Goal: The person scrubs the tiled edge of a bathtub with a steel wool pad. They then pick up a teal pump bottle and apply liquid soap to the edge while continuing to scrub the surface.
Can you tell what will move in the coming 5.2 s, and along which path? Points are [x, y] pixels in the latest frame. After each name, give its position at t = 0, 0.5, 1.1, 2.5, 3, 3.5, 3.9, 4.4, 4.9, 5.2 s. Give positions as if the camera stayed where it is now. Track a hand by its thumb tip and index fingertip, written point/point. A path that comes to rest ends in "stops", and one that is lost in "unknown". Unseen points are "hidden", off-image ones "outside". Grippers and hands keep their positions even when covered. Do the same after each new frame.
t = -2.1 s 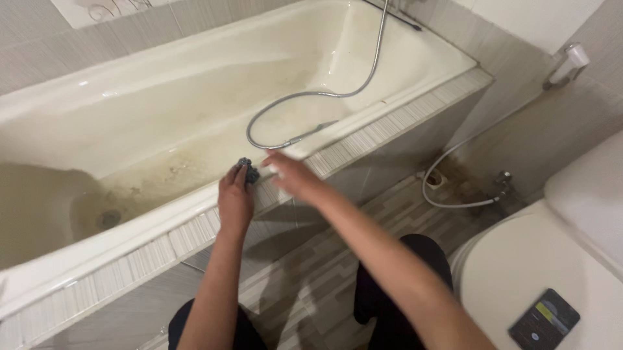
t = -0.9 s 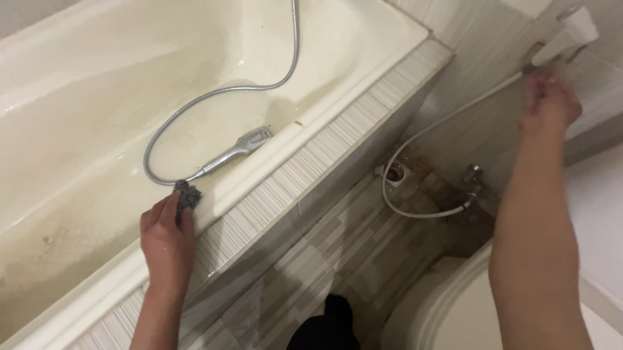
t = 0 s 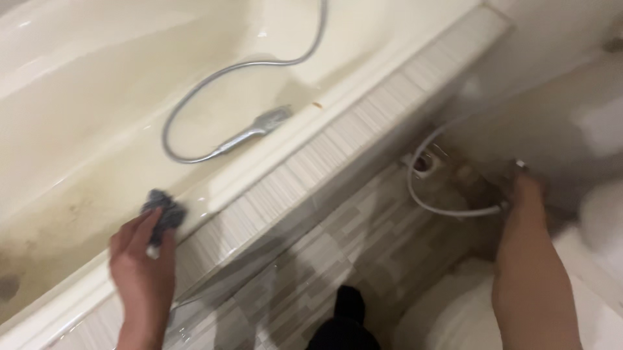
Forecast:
steel wool pad: [164, 212] [212, 189] [277, 125] [194, 183] [219, 178] [206, 226] [41, 305] outside outside outside
left hand: [168, 234]/[158, 214] [217, 212]/[208, 187] [272, 151]/[271, 124] [198, 201]/[189, 182] [222, 199]/[217, 175] [208, 251]/[205, 229] [36, 305]/[44, 294] outside outside outside
right hand: [543, 148]/[540, 147] [510, 167]/[507, 167] [507, 172]/[502, 174] [515, 179]/[507, 181] [521, 175]/[513, 172] [478, 188]/[485, 176] [432, 218]/[445, 207] outside outside outside

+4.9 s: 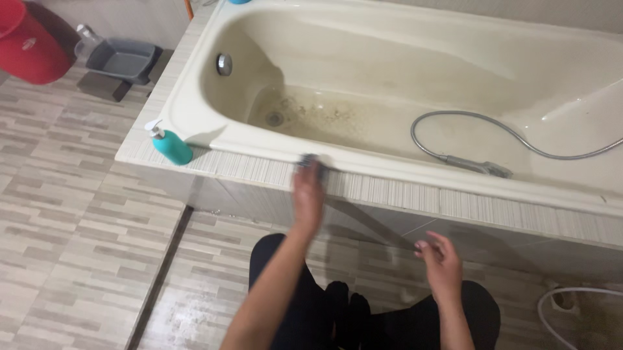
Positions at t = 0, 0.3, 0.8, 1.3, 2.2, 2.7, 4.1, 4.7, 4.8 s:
steel wool pad: [311, 165] [318, 162] [357, 155] [345, 158] [460, 169] [377, 162] [351, 168] [342, 165] [311, 165]
left hand: [315, 184]/[314, 160] [314, 187]/[321, 161] [358, 171]/[365, 161] [352, 163]/[349, 155] [461, 184]/[463, 167] [382, 180]/[380, 160] [355, 184]/[353, 164] [344, 179]/[343, 162] [314, 176]/[309, 159]
right hand: [423, 242]/[424, 233] [430, 233]/[429, 228] [431, 245]/[438, 251] [435, 269]/[435, 260] [440, 283]/[451, 289] [426, 266]/[438, 271] [470, 266]/[470, 242] [444, 303]/[488, 291] [430, 305]/[471, 289]

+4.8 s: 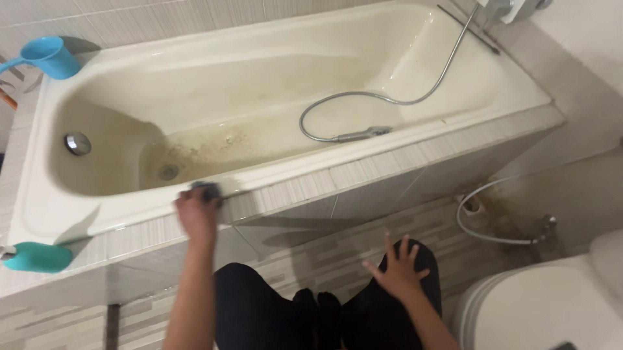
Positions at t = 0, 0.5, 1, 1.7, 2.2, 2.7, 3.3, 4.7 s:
steel wool pad: [207, 192] [316, 148] [284, 160] [306, 156] [266, 167] [222, 179] [276, 171] [169, 193]
left hand: [216, 202]/[203, 188] [321, 164]/[317, 145] [289, 175]/[284, 156] [312, 167]/[308, 152] [278, 183]/[268, 165] [233, 189]/[220, 175] [281, 178]/[277, 166] [177, 202]/[168, 191]
right hand: [365, 263]/[390, 232] [389, 266]/[416, 235] [392, 253]/[424, 228] [425, 246]/[445, 232] [390, 266]/[419, 239] [343, 298]/[345, 271] [416, 290]/[423, 267] [392, 285]/[351, 266]

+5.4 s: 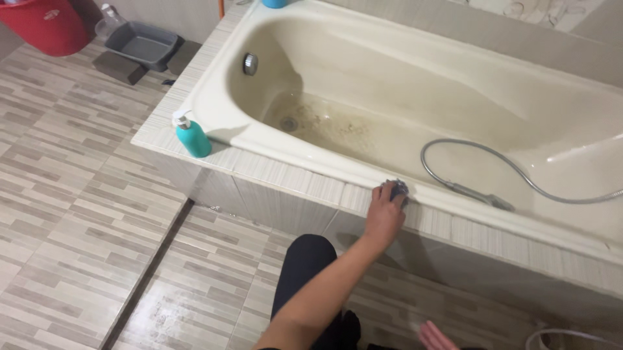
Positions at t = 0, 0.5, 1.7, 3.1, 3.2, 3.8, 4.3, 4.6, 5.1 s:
steel wool pad: [396, 191] [249, 139] [250, 129] [398, 188] [417, 196] [300, 163] [445, 202] [429, 198] [268, 148]
left hand: [398, 212]/[404, 194] [257, 145]/[251, 135] [256, 131]/[256, 124] [396, 205]/[403, 195] [419, 220]/[424, 208] [301, 172]/[297, 155] [443, 212]/[452, 201] [424, 207]/[432, 193] [266, 154]/[268, 142]
right hand: [429, 328]/[418, 307] [420, 313]/[399, 292] [437, 306]/[420, 300] [475, 336]/[457, 316] [476, 346]/[459, 326] [454, 329]/[436, 311] [488, 348]/[470, 332] [469, 341]/[451, 333] [462, 327]/[444, 313]

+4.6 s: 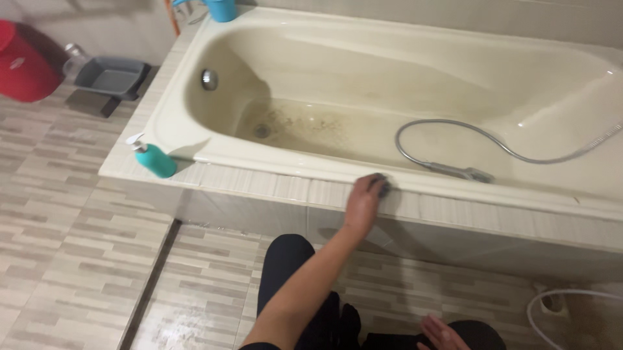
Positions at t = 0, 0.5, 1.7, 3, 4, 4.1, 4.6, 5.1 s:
steel wool pad: [380, 185] [219, 161] [207, 153] [218, 143] [333, 166] [302, 161] [354, 165] [386, 176]
left hand: [376, 194]/[381, 179] [217, 168]/[218, 156] [207, 151]/[206, 146] [220, 145]/[220, 143] [333, 175]/[335, 158] [301, 166]/[300, 152] [357, 169]/[357, 158] [384, 181]/[389, 167]
right hand: [444, 318]/[431, 312] [434, 305]/[419, 294] [432, 299]/[416, 288] [415, 294]/[405, 291] outside outside [403, 330]/[404, 305] outside

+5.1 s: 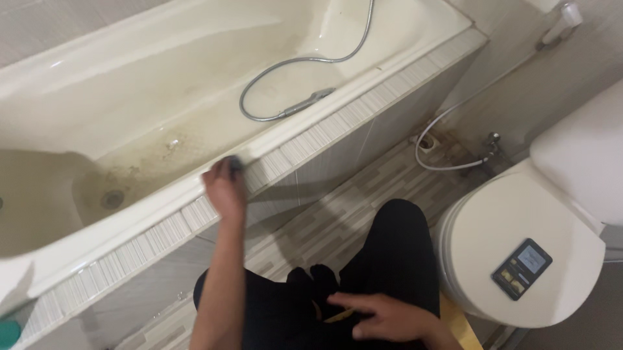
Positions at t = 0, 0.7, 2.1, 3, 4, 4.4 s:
steel wool pad: [233, 166] [199, 177] [97, 259] hidden [101, 261] outside
teal pump bottle: [8, 333] [8, 333] [8, 333] [8, 309] [278, 157] [283, 157]
left hand: [235, 172]/[229, 158] [202, 182]/[193, 169] [105, 265]/[87, 257] [20, 311]/[1, 313] [100, 274]/[91, 260] outside
right hand: [355, 335]/[331, 299] [346, 345]/[318, 319] [258, 235]/[247, 212] outside [249, 165]/[240, 141] [251, 165]/[250, 137]

